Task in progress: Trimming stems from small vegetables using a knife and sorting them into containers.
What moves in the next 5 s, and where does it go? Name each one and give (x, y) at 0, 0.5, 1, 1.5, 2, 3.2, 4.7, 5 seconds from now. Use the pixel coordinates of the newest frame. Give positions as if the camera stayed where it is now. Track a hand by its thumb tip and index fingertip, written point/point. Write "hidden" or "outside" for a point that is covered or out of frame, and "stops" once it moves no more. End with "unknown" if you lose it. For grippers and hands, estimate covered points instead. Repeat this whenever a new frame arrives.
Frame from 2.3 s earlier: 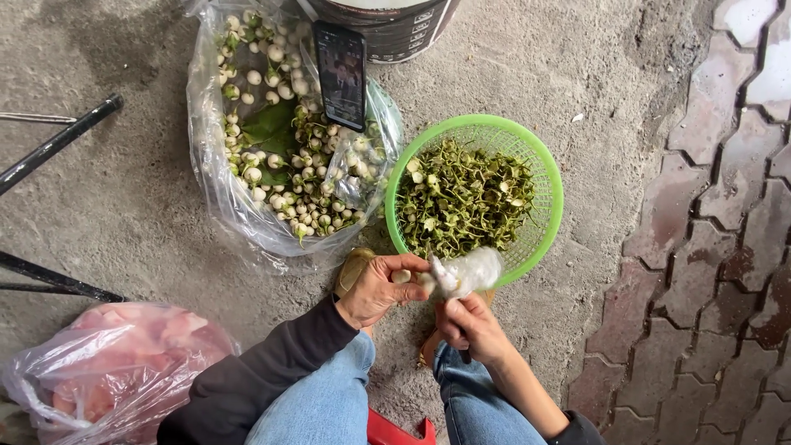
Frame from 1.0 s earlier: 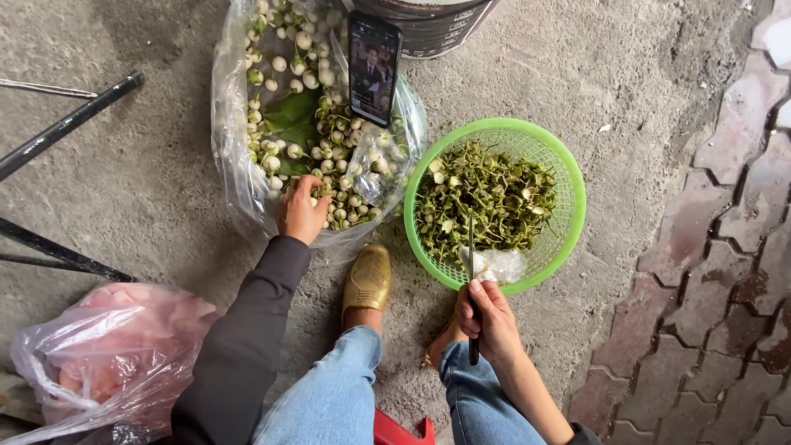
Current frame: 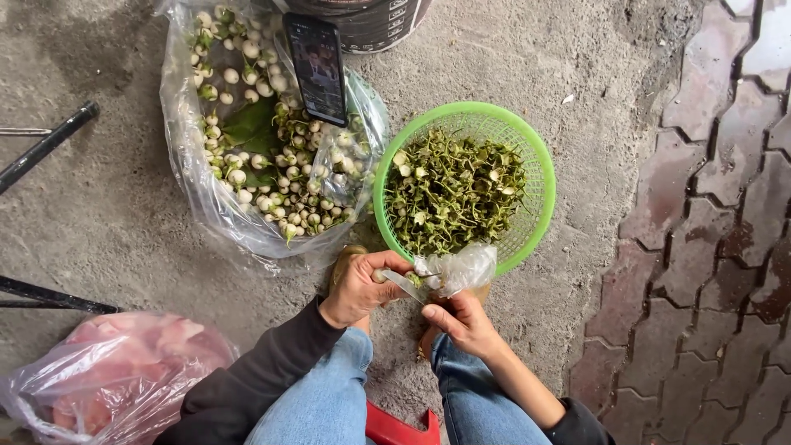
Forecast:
black-handled knife: (418, 294) (440, 300) (441, 287) (453, 273) (439, 291) (460, 282) (440, 293) (457, 285)
handful of small white eggplants: (393, 277) (408, 294) (402, 279) (264, 204) (310, 225) (417, 285) (411, 280) (416, 290)
left hand: (417, 292)/(414, 272) (430, 302)/(434, 287) (423, 296)/(420, 269) (282, 204)/(278, 197) (326, 222)/(320, 203) (435, 287)/(435, 269) (422, 264)/(428, 261) (426, 264)/(438, 267)
right hand: (429, 305)/(421, 296) (443, 299)/(437, 286) (446, 286)/(435, 269) (455, 256)/(457, 272) (434, 276)/(438, 288) (462, 285)/(448, 265) (442, 297)/(428, 289) (460, 275)/(449, 276)

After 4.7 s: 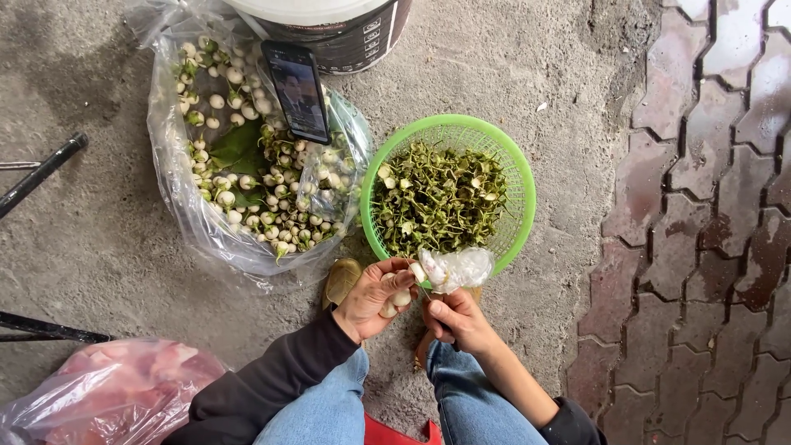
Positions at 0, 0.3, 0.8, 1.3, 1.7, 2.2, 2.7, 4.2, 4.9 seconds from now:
black-handled knife: (431, 300) (446, 291) (457, 292) (459, 294) (453, 295) (450, 297) (446, 316) hidden hidden
handful of small white eggplants: (400, 289) (405, 298) outside hidden hidden hidden hidden hidden hidden
left hand: (411, 273)/(416, 269) (413, 272)/(426, 274) outside (311, 227)/(308, 211) (321, 232)/(313, 214) (282, 215)/(278, 198) (396, 258)/(402, 239) unknown
right hand: (433, 305)/(419, 297) (448, 282)/(438, 283) (456, 264)/(454, 279) (457, 266)/(456, 273) (450, 267)/(447, 267) (445, 265)/(449, 272) (434, 291)/(430, 300) (418, 279)/(401, 247) unknown

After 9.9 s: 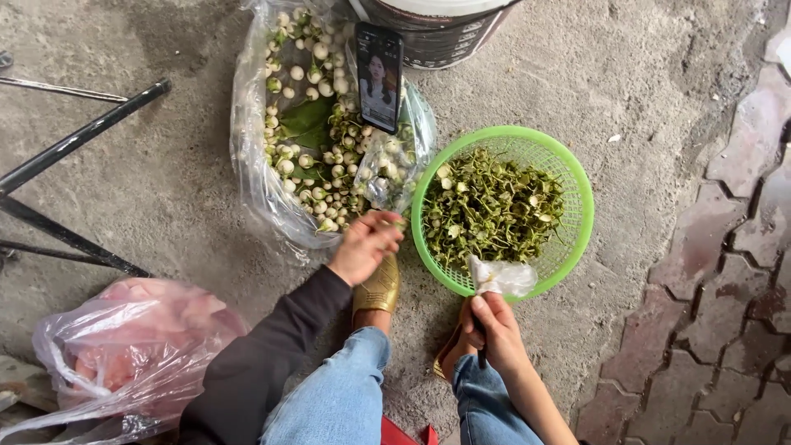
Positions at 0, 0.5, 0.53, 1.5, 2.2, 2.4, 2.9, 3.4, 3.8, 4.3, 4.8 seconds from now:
black-handled knife: (477, 307) (457, 308) (457, 308) (494, 306) (481, 309) (471, 318) (457, 309) (476, 305) (478, 305) (491, 300) (486, 291)
handful of small white eggplants: hidden (431, 283) (432, 284) (317, 181) (331, 199) (407, 249) (434, 288) (441, 284) (442, 285) (421, 282) (317, 171)
left hand: (396, 234)/(395, 223) (454, 297)/(452, 284) (455, 298)/(452, 287) (338, 179)/(339, 175) (352, 198)/(348, 186) (423, 259)/(422, 246) (460, 311)/(461, 289) (459, 301)/(464, 280) (450, 288)/(458, 279) (415, 276)/(428, 267) (332, 173)/(324, 159)
right hand: (474, 301)/(472, 313) (458, 311)/(451, 301) (461, 310)/(455, 302) (494, 289)/(494, 306) (481, 294)/(473, 277) (465, 308)/(461, 326) (466, 321)/(464, 310) (480, 314)/(470, 305) (482, 310)/(472, 308) (493, 299)/(482, 269) (487, 291)/(475, 265)

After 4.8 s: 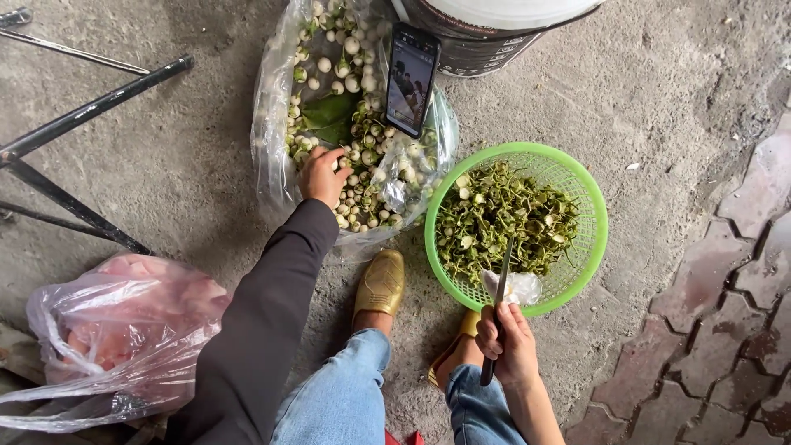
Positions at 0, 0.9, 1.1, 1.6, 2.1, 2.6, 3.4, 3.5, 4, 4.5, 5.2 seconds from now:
black-handled knife: (497, 307) (467, 329) (465, 333) (469, 335) (497, 310) (499, 308) (482, 332) (473, 327) (475, 324) (484, 324) (499, 311)
handful of small white eggplants: (335, 166) (448, 293) (450, 297) (453, 304) (428, 288) (362, 207) (426, 269) (448, 290) (447, 307) (453, 299) (323, 162)
left hand: (349, 169)/(343, 154) (462, 314)/(465, 296) (460, 326)/(465, 305) (474, 332)/(473, 311) (443, 279)/(444, 276) (378, 205)/(376, 199) (443, 274)/(452, 268) (460, 297)/(466, 292) (483, 323)/(483, 312) (470, 310)/(473, 301) (344, 161)/(342, 157)
right hand: (498, 307)/(488, 280) (468, 340)/(465, 349) (468, 346)/(467, 333) (472, 340)/(469, 312) (503, 307)/(506, 322) (502, 306)/(494, 289) (478, 327)/(470, 329) (474, 333)/(462, 324) (475, 333)/(473, 321) (485, 329)/(472, 314) (503, 305)/(492, 276)

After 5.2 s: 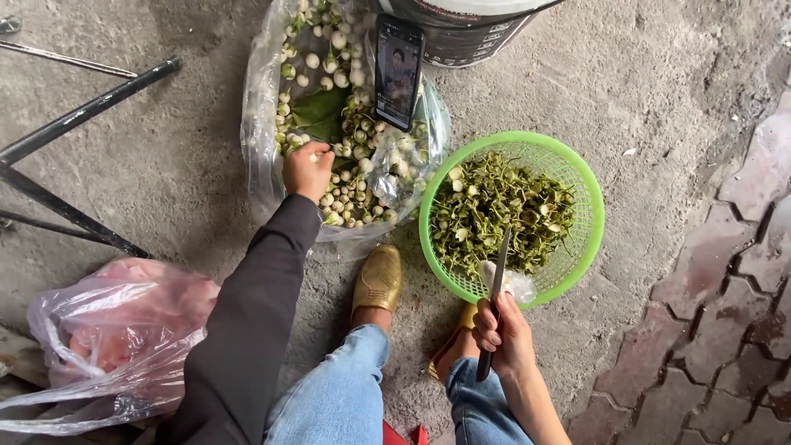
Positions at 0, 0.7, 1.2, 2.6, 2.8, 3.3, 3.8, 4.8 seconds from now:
black-handled knife: (493, 300) (479, 302) (465, 306) (480, 330) (461, 310) (482, 325) (499, 336) (500, 313)
black smartphone: (397, 73) (397, 73) (397, 73) (397, 73) (397, 73) (397, 73) (397, 73) (404, 50)
handful of small white eggplants: (314, 158) (350, 206) (441, 283) (449, 287) (439, 290) (416, 268) outside hidden
left hand: (335, 156)/(333, 153) (357, 200)/(359, 187) (460, 290)/(464, 278) (466, 294)/(470, 281) (450, 277)/(455, 278) (424, 253)/(440, 251) outside (435, 63)/(362, 11)
right hand: (497, 294)/(485, 266) (479, 301)/(472, 286) (463, 311)/(459, 309) (477, 311)/(470, 306) (464, 315)/(463, 308) (482, 294)/(483, 305) (501, 300)/(501, 313) (501, 307)/(496, 299)

